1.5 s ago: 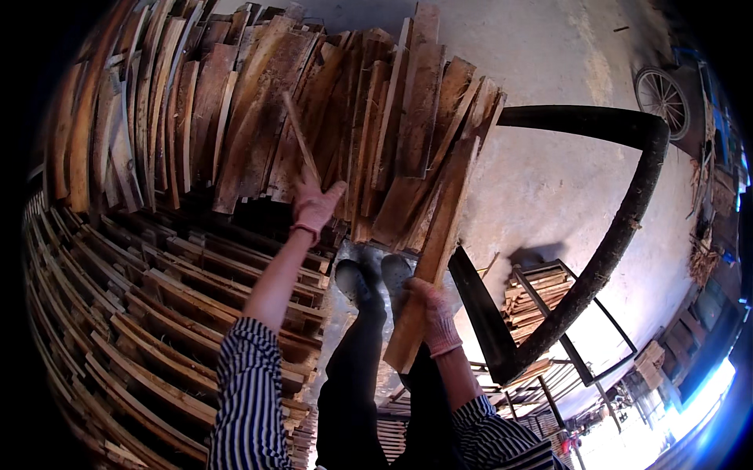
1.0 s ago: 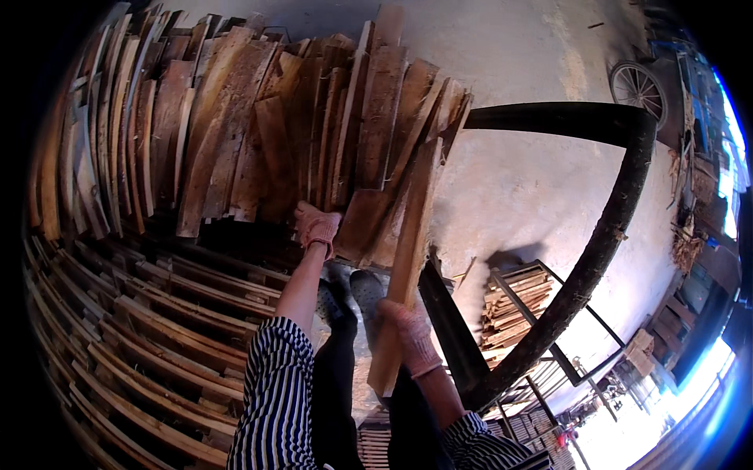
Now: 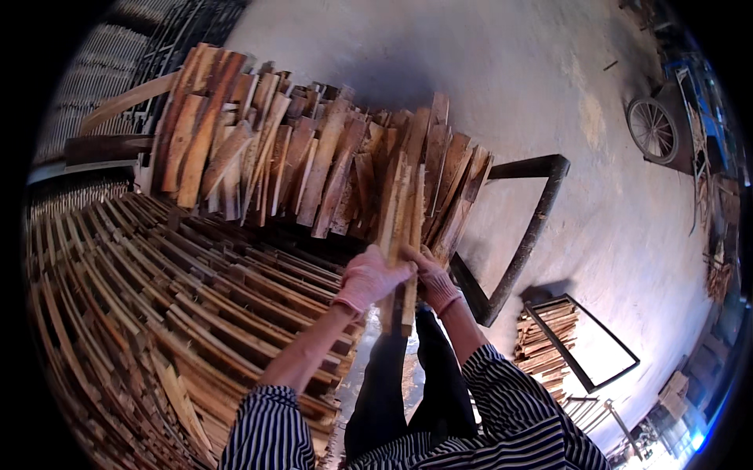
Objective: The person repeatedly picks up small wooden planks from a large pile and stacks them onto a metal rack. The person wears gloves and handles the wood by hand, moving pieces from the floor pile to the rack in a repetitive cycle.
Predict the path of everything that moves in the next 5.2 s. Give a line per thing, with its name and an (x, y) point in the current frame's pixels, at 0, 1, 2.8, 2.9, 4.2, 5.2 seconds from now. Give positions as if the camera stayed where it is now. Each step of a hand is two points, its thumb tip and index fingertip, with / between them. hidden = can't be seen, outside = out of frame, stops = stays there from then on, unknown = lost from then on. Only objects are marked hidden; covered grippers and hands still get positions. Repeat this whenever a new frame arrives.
long wooden plank: (414, 247) (114, 468) (282, 440) (282, 440) (279, 462) hidden
small bunch of wooden planks: (394, 229) (117, 469) outside outside outside hidden
short tapered reddish plank: hidden hidden (207, 413) (207, 413) (189, 430) hidden
left hand: (413, 270)/(380, 270) outside outside outside (220, 451)/(196, 441) (408, 247)/(390, 236)
right hand: (405, 248)/(404, 245) outside/(222, 461) (294, 445)/(261, 429) (295, 446)/(262, 430) (336, 461)/(318, 448) (429, 256)/(445, 255)

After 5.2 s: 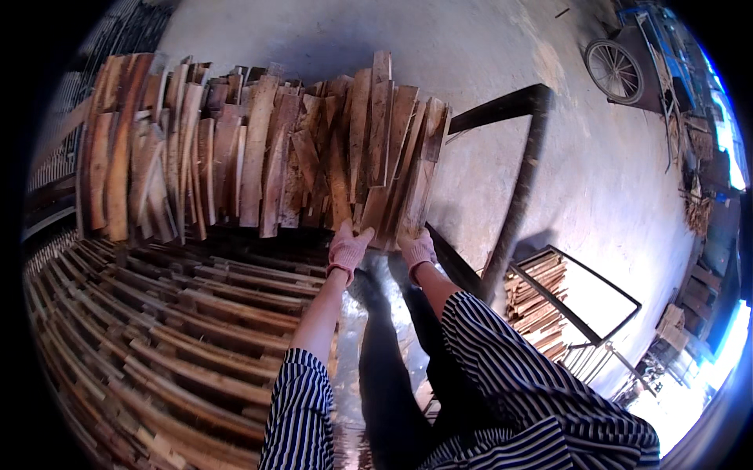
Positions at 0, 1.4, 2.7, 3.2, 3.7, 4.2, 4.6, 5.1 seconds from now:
bundle of wooden planks: (421, 176) (406, 224) (403, 199) (411, 200) (409, 198) (413, 194) (440, 250) hidden
pale-edged wooden plank: hidden (357, 132) (357, 132) (357, 132) (375, 129) (373, 175) (418, 269) hidden
left hand: (370, 229)/(348, 220) (382, 242)/(371, 229) (367, 169)/(346, 160) (351, 164)/(337, 156) (387, 159)/(362, 141) (376, 223)/(377, 224) (439, 320)/(394, 287) unknown
right hand: (398, 235)/(417, 230) (385, 259)/(402, 241) (396, 240)/(397, 227) (404, 239)/(401, 229) (394, 237)/(395, 228) (396, 242)/(401, 231) (433, 322)/(415, 313) outside

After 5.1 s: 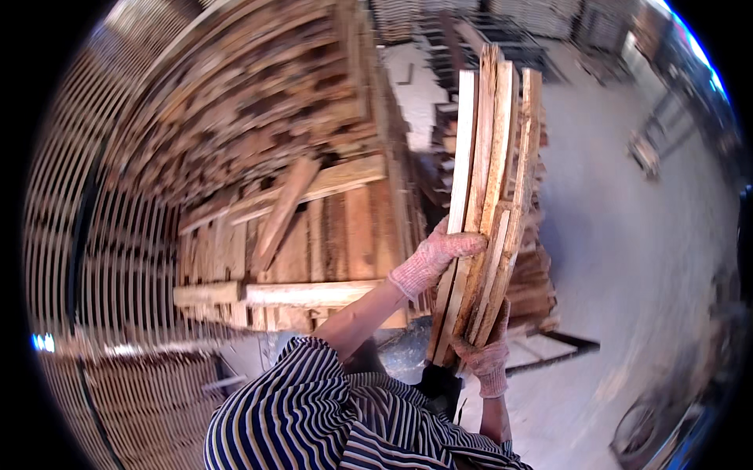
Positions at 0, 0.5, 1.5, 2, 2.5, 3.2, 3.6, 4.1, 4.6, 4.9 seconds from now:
short tapered reddish plank: (284, 214) (284, 214) (284, 214) (284, 214) (280, 219) (234, 227) stops
bundle of wooden planks: (494, 217) (253, 132) (211, 314) (211, 337) (218, 295) (208, 257) (234, 235) (241, 229) (225, 234) (208, 239)
pale-edged wooden plank: (459, 200) (195, 162) hidden hidden hidden (169, 273) (181, 274) (190, 263) (178, 270) (180, 268)
left hand: (482, 237)/(482, 224) (231, 218)/(237, 176) (187, 293)/(196, 279) (179, 334)/(188, 315) (189, 289)/(206, 276) (180, 258)/(194, 258) (197, 261)/(192, 266) (197, 259)/(189, 258) (190, 257)/(184, 254) (190, 257)/(188, 251)
right hand: (452, 338)/(498, 295) (278, 242)/(295, 185) (340, 305)/(339, 264) (321, 311)/(319, 275) (276, 233)/(299, 208) (200, 276)/(219, 247) (238, 260)/(247, 232) (239, 260)/(246, 232) (225, 254)/(232, 228) (203, 247)/(206, 218)

